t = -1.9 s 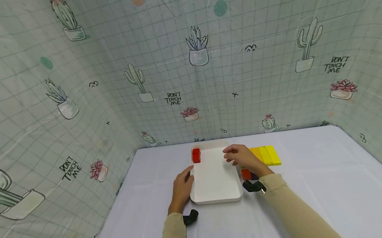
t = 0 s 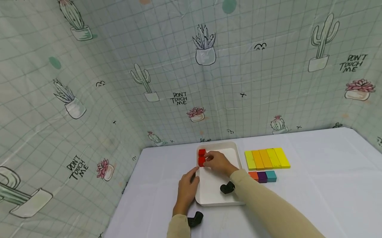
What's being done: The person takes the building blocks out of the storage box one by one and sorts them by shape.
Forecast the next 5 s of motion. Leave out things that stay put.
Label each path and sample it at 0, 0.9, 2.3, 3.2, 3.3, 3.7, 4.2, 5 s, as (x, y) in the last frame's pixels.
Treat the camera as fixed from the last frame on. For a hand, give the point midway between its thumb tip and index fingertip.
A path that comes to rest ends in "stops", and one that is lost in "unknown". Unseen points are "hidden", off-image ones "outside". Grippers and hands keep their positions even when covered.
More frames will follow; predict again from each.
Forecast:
red cube block: (202, 161) (207, 159) (226, 165) (242, 164) (243, 164) (250, 165) (267, 164) (281, 168)
right hand: (206, 159) (209, 158) (228, 160) (243, 158) (244, 158) (251, 158) (268, 158) (281, 161)

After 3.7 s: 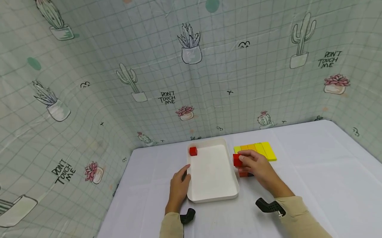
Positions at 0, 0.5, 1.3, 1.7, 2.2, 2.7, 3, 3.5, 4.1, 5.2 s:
red cube block: (238, 160) (254, 158) (267, 161) (269, 164) (267, 166) stops
right hand: (239, 154) (255, 152) (268, 155) (268, 158) (267, 162) (268, 163) (268, 164) (268, 164) (267, 162) (244, 148)

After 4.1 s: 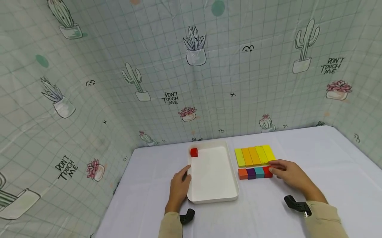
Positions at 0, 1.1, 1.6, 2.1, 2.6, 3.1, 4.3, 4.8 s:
right hand: (268, 165) (245, 151) (226, 153) (213, 149) (205, 149) (200, 150) stops

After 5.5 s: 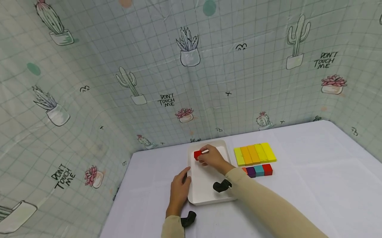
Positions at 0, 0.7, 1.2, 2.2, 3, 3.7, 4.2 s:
red cube block: (198, 155) (206, 157) (216, 162) (239, 162) (260, 157) (278, 163) (277, 168)
right hand: (200, 154) (208, 154) (219, 159) (241, 159) (262, 154) (278, 160) (278, 165)

